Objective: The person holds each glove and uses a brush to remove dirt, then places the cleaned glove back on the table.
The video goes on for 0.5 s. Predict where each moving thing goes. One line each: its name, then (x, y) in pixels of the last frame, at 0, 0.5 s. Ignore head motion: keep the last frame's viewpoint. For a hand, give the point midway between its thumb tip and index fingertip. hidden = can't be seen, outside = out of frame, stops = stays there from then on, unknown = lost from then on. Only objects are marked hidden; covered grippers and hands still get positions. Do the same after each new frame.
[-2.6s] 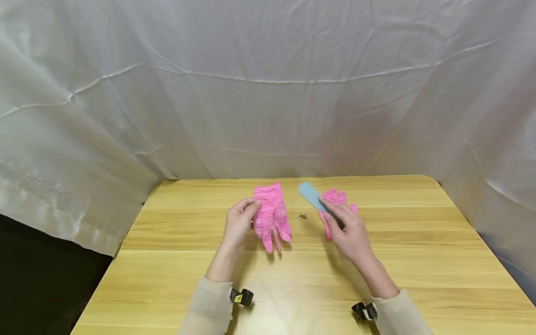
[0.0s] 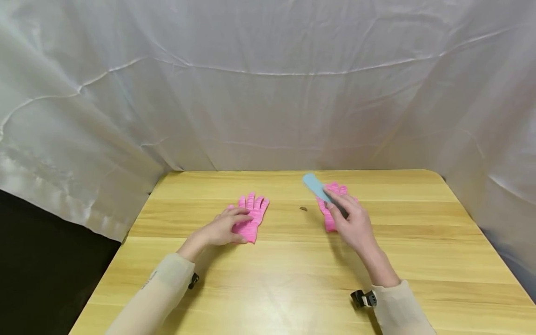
light blue brush: (322, 195) (344, 185)
left hand: (252, 229) (271, 213)
right hand: (329, 198) (349, 190)

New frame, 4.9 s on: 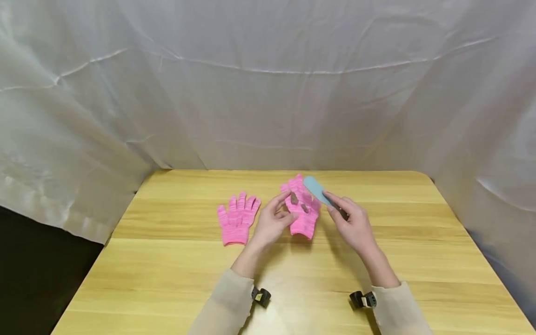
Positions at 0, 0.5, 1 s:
light blue brush: (323, 196) (315, 200) (305, 206)
right hand: (328, 200) (319, 204) (309, 210)

